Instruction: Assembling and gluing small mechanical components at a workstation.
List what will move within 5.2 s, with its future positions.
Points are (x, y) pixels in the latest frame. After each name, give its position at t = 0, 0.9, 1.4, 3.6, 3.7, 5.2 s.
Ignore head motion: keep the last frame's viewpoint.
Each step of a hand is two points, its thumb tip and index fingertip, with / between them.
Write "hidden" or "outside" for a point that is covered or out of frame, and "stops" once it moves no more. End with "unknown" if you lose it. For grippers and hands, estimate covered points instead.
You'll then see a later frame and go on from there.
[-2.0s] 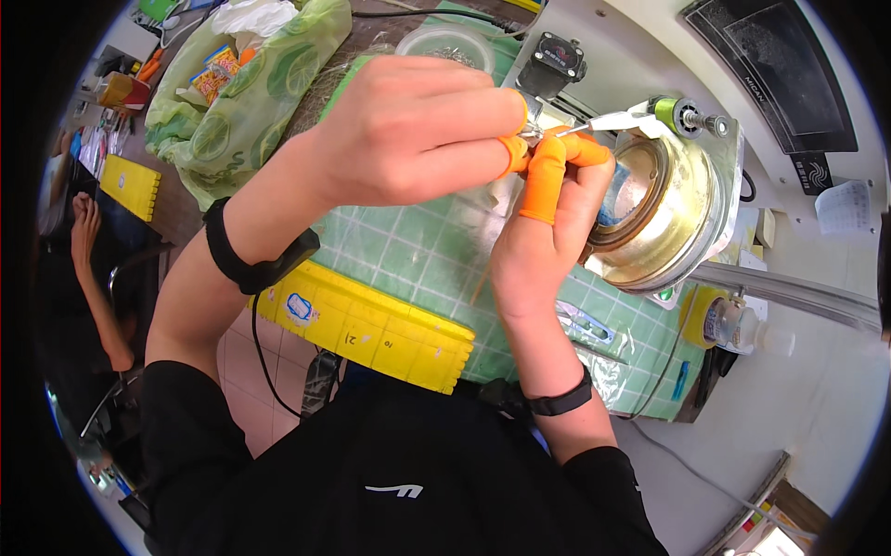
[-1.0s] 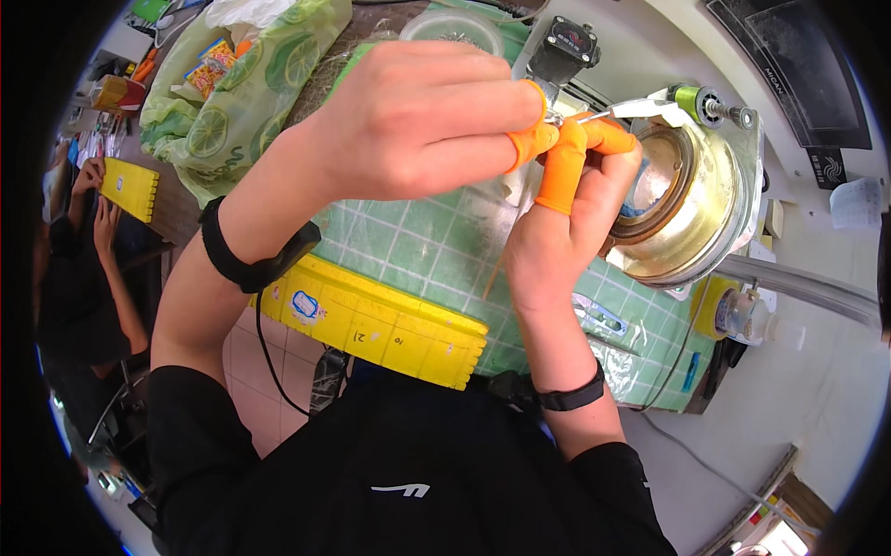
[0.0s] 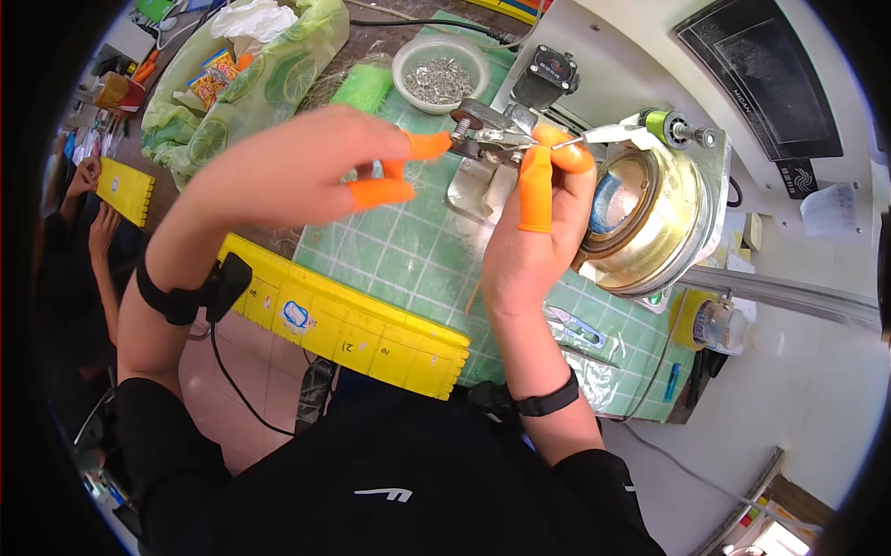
wooden stick brush with white tip: (473, 295) (473, 295) hidden (574, 258) (576, 255) (481, 295)
left hand: (390, 180)/(397, 173) (568, 106)/(582, 109) (413, 330)/(416, 318) (446, 295)/(451, 286) (445, 295)/(451, 286) (424, 38)/(455, 32)
right hand: (528, 161)/(541, 134) (549, 123)/(550, 108) (531, 172)/(533, 163) (560, 391)/(588, 336) (563, 389)/(592, 333) unknown

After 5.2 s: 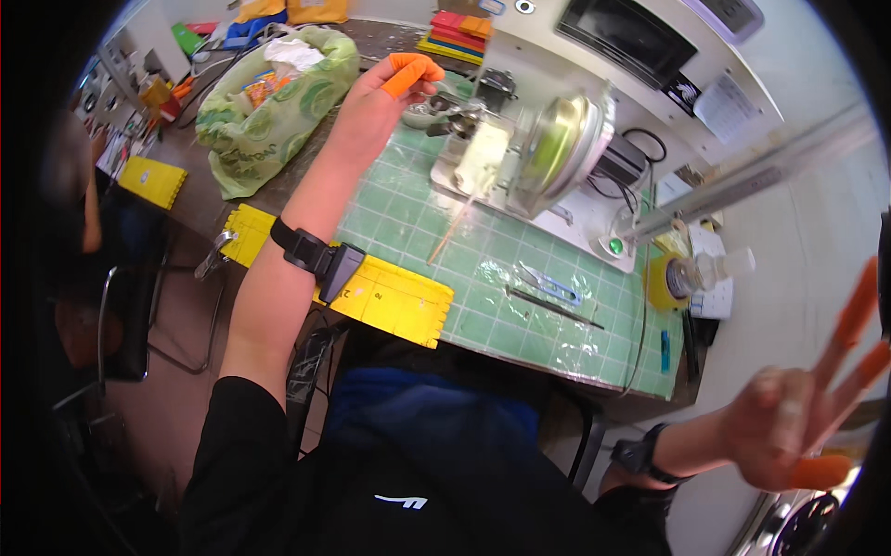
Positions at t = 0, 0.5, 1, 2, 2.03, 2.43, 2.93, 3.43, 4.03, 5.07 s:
left hand: (410, 67)/(428, 64) (423, 78)/(436, 78) (403, 80)/(418, 77) (393, 85)/(406, 82) (389, 88)/(403, 84) (413, 83)/(425, 81) (407, 103)/(416, 102) (397, 86)/(410, 82) (407, 76)/(423, 72) (419, 86)/(433, 86)

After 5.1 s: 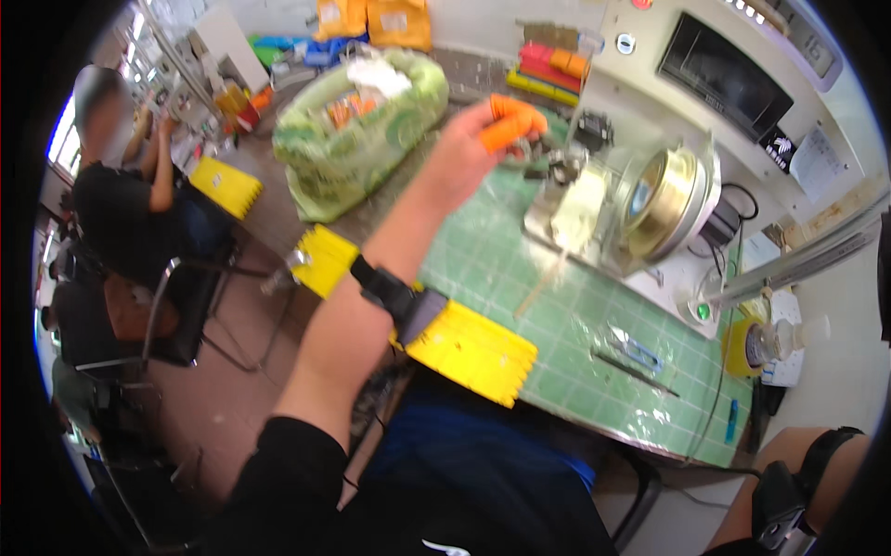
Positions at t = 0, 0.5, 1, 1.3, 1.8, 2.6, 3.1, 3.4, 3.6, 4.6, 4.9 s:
blue thread snips: (633, 350) (633, 350) (633, 350) (633, 350) (637, 352) (547, 353) (606, 260) (602, 254) (601, 257) (670, 379) (675, 370)
left hand: (518, 121)/(531, 122) (520, 122)/(531, 123) (515, 135)/(528, 136) (513, 132)/(526, 130) (545, 149)/(558, 136) (579, 162)/(575, 158) (579, 168)/(575, 157) (579, 167)/(577, 156) (577, 167)/(575, 156) (422, 149)/(437, 136) (423, 165)/(451, 154)

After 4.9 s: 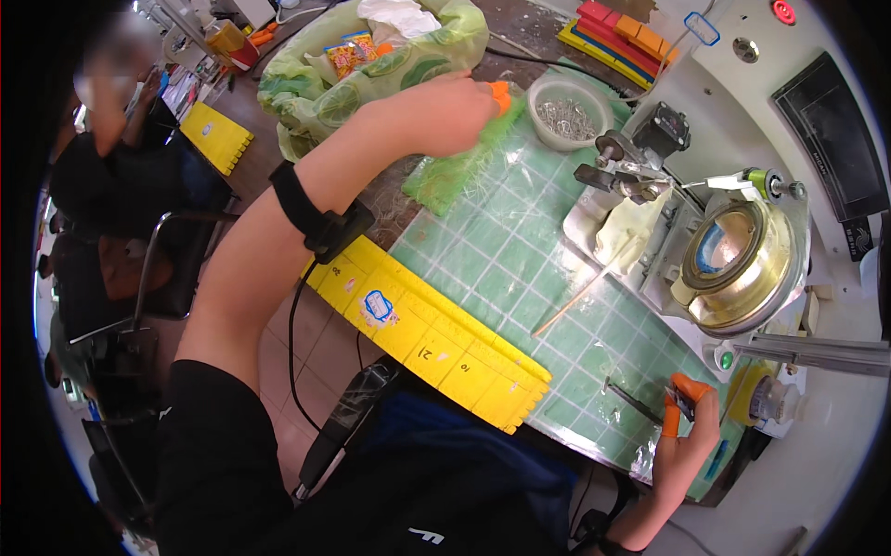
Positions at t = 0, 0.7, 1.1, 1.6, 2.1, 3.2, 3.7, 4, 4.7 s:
blue thread snips: (684, 403) (677, 399) (672, 392) (666, 384) stops
left hand: (451, 123)/(485, 112) (281, 173)/(295, 145) (401, 54)/(451, 125) (584, 186)/(622, 151) (603, 207)/(623, 192) (694, 213)/(695, 192) (684, 225)/(689, 201) (668, 228)/(677, 210) (663, 240)/(674, 214)
right hand: (671, 403)/(680, 382) (652, 395)/(666, 370) (643, 295)/(639, 234) (666, 204)/(664, 190) (658, 202)/(663, 190) (735, 384)/(678, 378) (830, 446)/(836, 434) unknown

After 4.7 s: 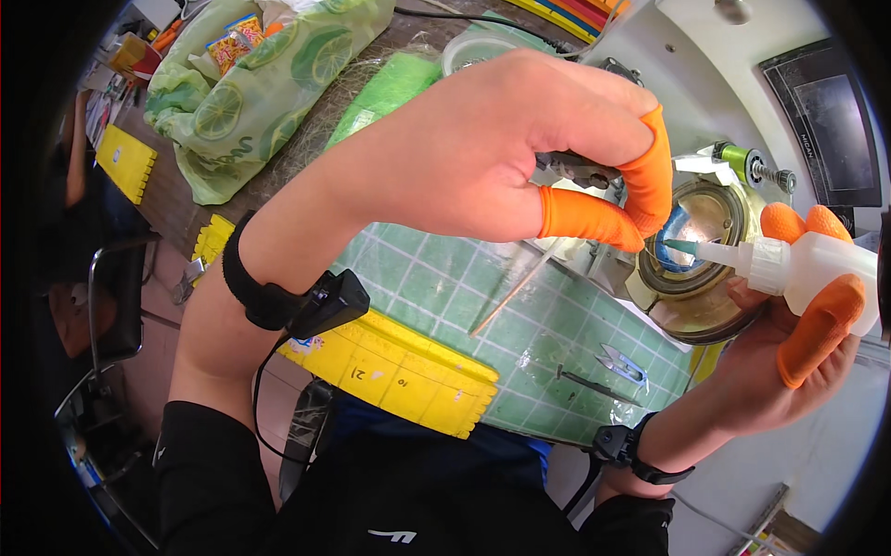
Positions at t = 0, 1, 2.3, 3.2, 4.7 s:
black tweezers: (599, 386) (599, 386) (587, 388) (773, 311) (831, 469)
white glue bottle with teal nozzle: (800, 271) (778, 406) hidden hidden hidden
left hand: (615, 246)/(631, 217) (597, 236)/(612, 216) (604, 217)/(619, 205) (622, 233)/(632, 206) (608, 236)/(619, 219)
right hand: (858, 306)/(834, 225) (803, 432)/(793, 364) (604, 407)/(610, 390) (774, 309)/(781, 264) (804, 444)/(814, 400)

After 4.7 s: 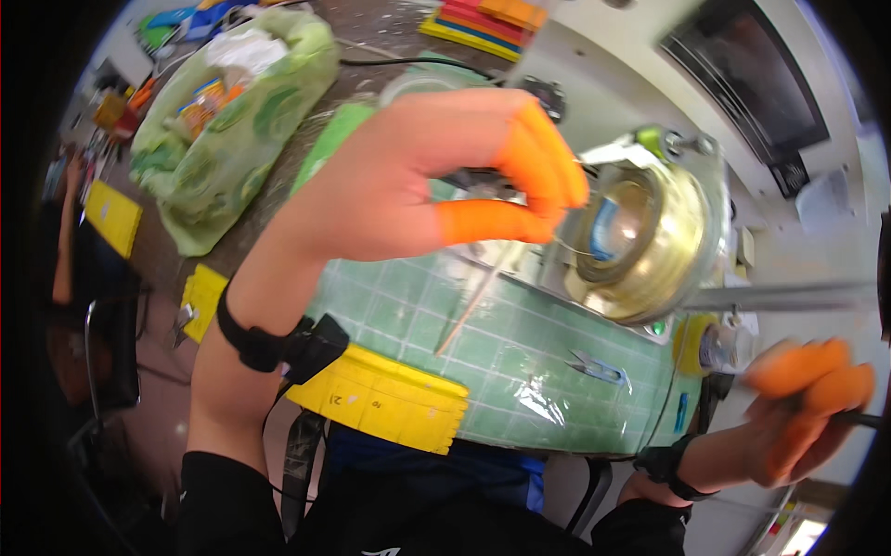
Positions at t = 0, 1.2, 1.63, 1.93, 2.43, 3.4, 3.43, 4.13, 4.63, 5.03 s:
black tweezers: (824, 411) (603, 402) stops
small metal hook: hidden hidden hidden hidden hidden (619, 539) (618, 540) (617, 519) (616, 518) (626, 512)
left hand: (514, 236)/(515, 217) (504, 195)/(529, 178) unknown
right hand: (781, 394)/(782, 345) (697, 335)/(717, 332) (631, 446)/(653, 437) outside unknown

